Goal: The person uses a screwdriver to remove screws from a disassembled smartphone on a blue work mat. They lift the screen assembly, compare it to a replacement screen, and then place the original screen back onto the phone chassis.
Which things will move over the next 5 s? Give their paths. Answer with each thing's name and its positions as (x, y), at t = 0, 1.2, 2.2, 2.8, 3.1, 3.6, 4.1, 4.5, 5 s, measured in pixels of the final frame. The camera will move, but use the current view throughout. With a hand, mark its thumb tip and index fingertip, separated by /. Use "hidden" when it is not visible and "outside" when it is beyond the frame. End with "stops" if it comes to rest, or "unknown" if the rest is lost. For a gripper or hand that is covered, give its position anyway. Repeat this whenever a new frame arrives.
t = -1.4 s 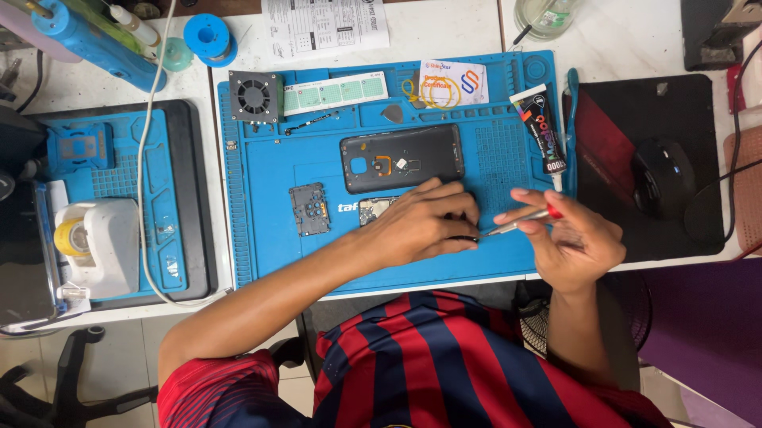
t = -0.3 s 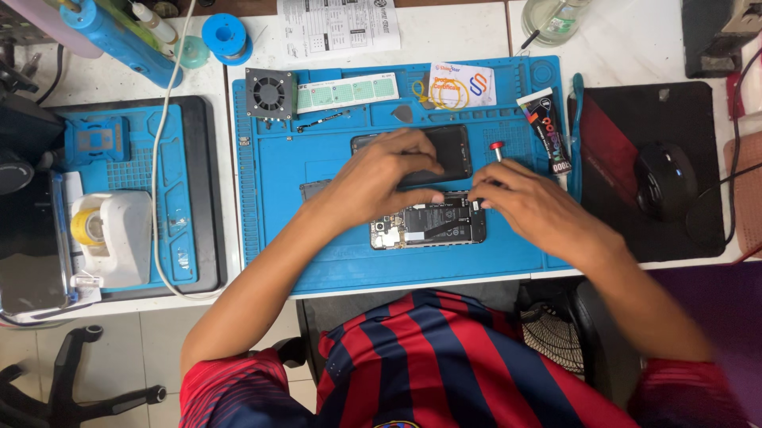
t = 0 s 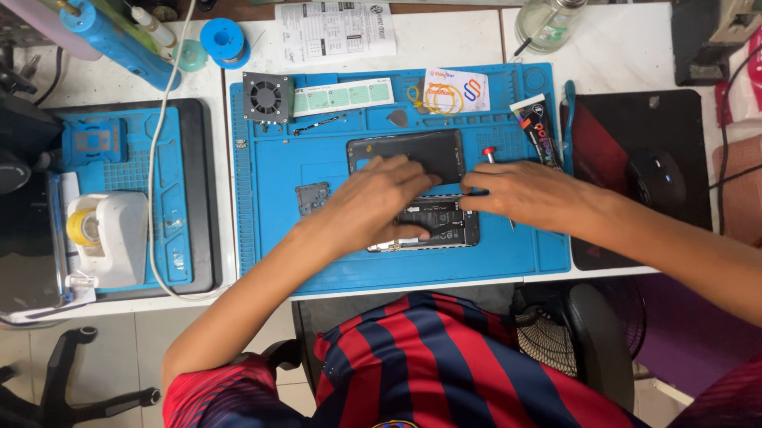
small black speaker module: (472, 224) (509, 209) (486, 161) stops
left hand: (424, 240)/(434, 179) (426, 262)/(434, 171) (532, 183)/(516, 174) (492, 381)/(523, 323) (401, 255)/(405, 196) (384, 256)/(396, 188) (380, 258)/(391, 184) (381, 260)/(391, 187) (386, 257)/(388, 162)
right hand: (499, 209)/(464, 204) (524, 200)/(518, 192) (489, 198)/(487, 183) (470, 233)/(474, 186) (462, 259)/(465, 183) (459, 254)/(457, 181) (462, 255)/(460, 190) (455, 255)/(454, 186) (464, 249)/(446, 166)

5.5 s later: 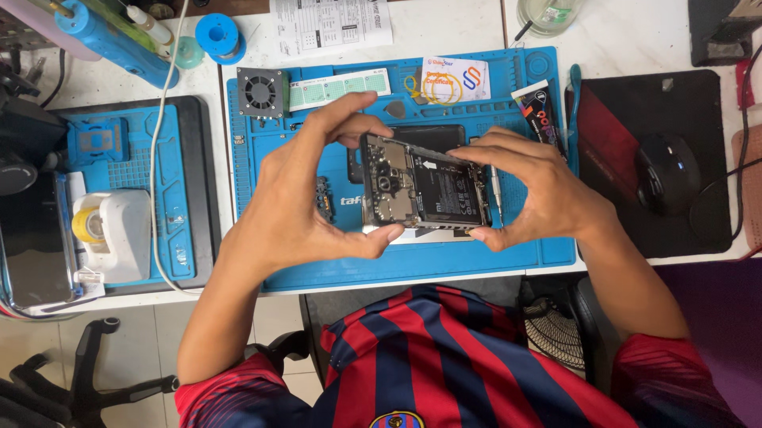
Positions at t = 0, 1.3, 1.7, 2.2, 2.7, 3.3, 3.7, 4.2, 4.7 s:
phone chassis with battery: (425, 184) (481, 145) (474, 146) (443, 192) (461, 221) (480, 217) (484, 228) hidden hidden
phone screen panel with flex cable: (426, 235) (420, 222) (400, 223) (333, 243) (380, 190) (427, 172) (429, 189) (430, 201) (424, 173)
left hand: (396, 227)/(366, 95) (382, 263)/(384, 172) (377, 260)/(356, 181) (237, 197)/(291, 138) (309, 121)/(382, 77) (360, 89)/(455, 61) (361, 105)/(466, 95) (381, 127)/(451, 107) (375, 99)/(414, 61)
right hand: (460, 237)/(436, 145) (546, 141)/(461, 153) (538, 143)/(462, 167) (493, 177)/(446, 209) (468, 188)/(445, 222) (468, 230)/(464, 195) (470, 257)/(464, 200) (485, 221)/(490, 199) (469, 250)/(452, 219)

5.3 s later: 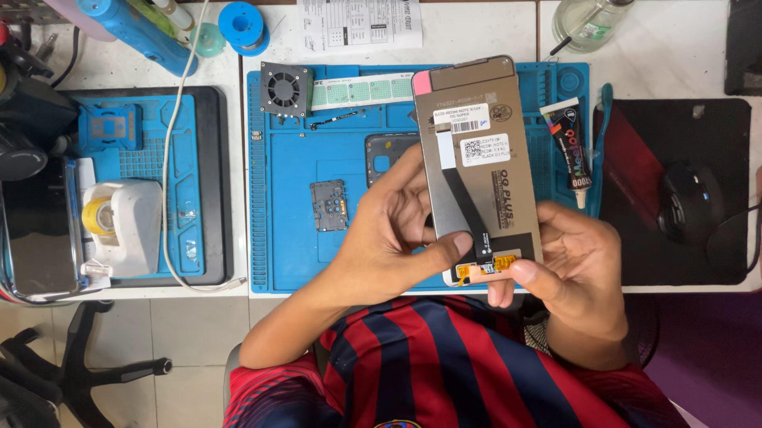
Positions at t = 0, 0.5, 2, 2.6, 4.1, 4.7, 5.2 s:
phone screen panel with flex cable: (477, 171) (479, 172) (478, 167) (503, 211) (618, 360) (493, 154) (493, 155)
left hand: (466, 243)/(459, 138) (473, 260)/(460, 135) (464, 267)/(448, 182) (467, 295)/(468, 252) (552, 368)/(545, 325) (468, 234)/(445, 133) (464, 229)/(446, 128)
right hand: (515, 258)/(496, 227) (515, 271)/(502, 232) (501, 277)/(520, 271) (499, 284)/(522, 294) (566, 310)/(563, 299) (504, 251)/(515, 238) (505, 248)/(511, 230)

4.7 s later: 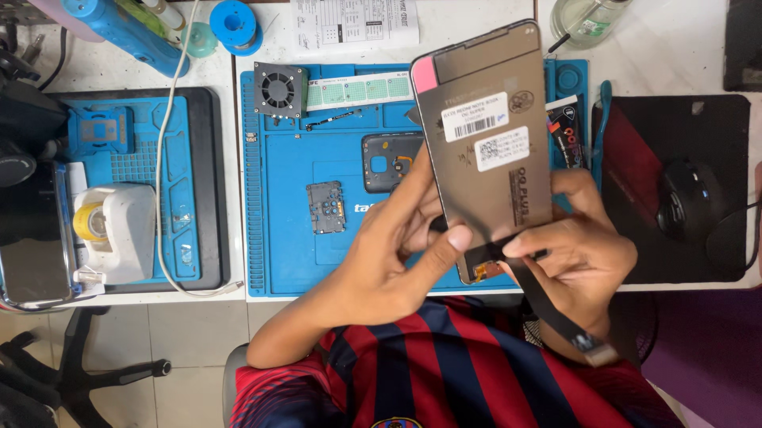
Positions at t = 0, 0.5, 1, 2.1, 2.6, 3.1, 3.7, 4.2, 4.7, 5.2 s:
phone screen panel with flex cable: (488, 152) (488, 153) (492, 167) (484, 161) (482, 157) (478, 155) (479, 161) stops
left hand: (463, 235)/(439, 131) (459, 230)/(440, 126) (456, 228)/(440, 128) (471, 264)/(418, 118) (474, 265)/(414, 120) (473, 259)/(412, 111) (460, 262)/(413, 121) (469, 258)/(423, 126) (472, 260)/(426, 130) (470, 252)/(418, 122)
right hand: (500, 251)/(511, 237) (501, 247)/(507, 229) (518, 233)/(515, 223) (514, 234)/(513, 199) (497, 242)/(519, 180) (509, 235)/(517, 184) (519, 250)/(528, 196) (524, 255)/(532, 208) (528, 253)/(531, 209) (511, 253)/(507, 237)

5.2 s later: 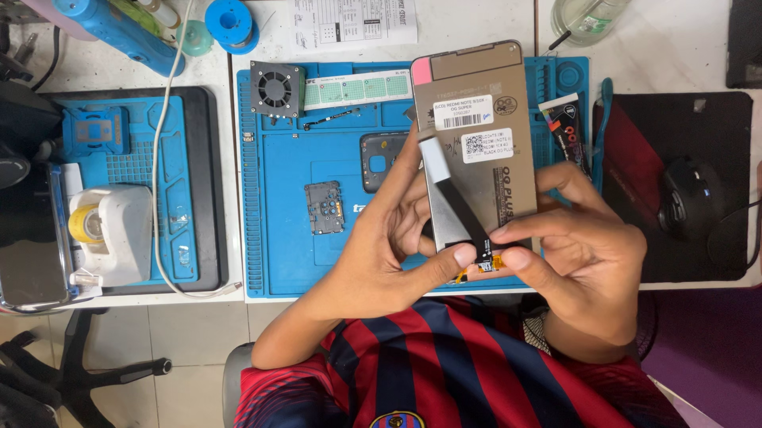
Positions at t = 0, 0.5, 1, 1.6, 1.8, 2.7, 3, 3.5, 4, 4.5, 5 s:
phone chassis with battery: hidden hidden hidden hidden hidden (443, 228) (454, 224) (504, 148) (500, 152) (498, 152) (535, 173)
phone screen panel with flex cable: (476, 160) (480, 167) (483, 170) (500, 172) (502, 172) (394, 115) (375, 113) (370, 131) (379, 145) (361, 143) (371, 161)
left hand: (467, 251)/(414, 120) (461, 241)/(425, 122) (462, 238)/(436, 123) (459, 249)/(447, 134) (461, 249)/(447, 134) (405, 177)/(342, 89) (386, 169)/(326, 89) (376, 171)/(333, 108) (383, 184)/(341, 116) (367, 187)/(320, 118) (368, 215)/(319, 141)
right hand: (508, 252)/(504, 236) (492, 240)/(497, 230) (491, 239)/(498, 228) (487, 260)/(503, 250) (487, 255)/(500, 246) (474, 219)/(475, 192) (487, 221)/(480, 206) (524, 171)/(462, 187) (532, 167)/(462, 205) (528, 170)/(456, 211) (526, 204)/(473, 238)

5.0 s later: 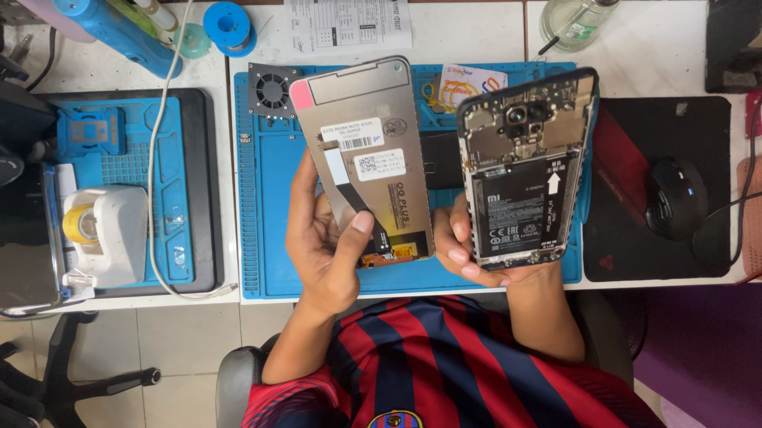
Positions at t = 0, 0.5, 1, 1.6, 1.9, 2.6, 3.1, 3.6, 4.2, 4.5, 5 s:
phone chassis with battery: (524, 172) (524, 176) (522, 170) (532, 142) (512, 150) (487, 153) (469, 149) (468, 181) (474, 153) (469, 159) (497, 147)
phone screen panel with flex cable: (367, 163) (376, 171) (403, 167) (402, 161) (403, 161) (393, 170) (344, 173) (306, 190) (372, 186) (418, 199) (407, 192)
left hand: (364, 215)/(315, 143) (374, 219)/(322, 150) (395, 214)/(347, 143) (399, 204)/(356, 130) (403, 205)/(358, 131) (397, 206)/(351, 135) (358, 218)/(304, 147) (328, 239)/(253, 146) (408, 242)/(321, 133) (434, 265)/(377, 141) (427, 254)/(358, 133)
right hand: (516, 202)/(466, 236) (524, 201)/(466, 240) (549, 171)/(457, 216) (557, 161)/(541, 138) (541, 172)/(534, 179) (528, 164)/(512, 166) (481, 173)/(485, 135) (488, 195)/(487, 166) (529, 171)/(492, 134) (517, 175)/(487, 133) (528, 184)/(508, 132)

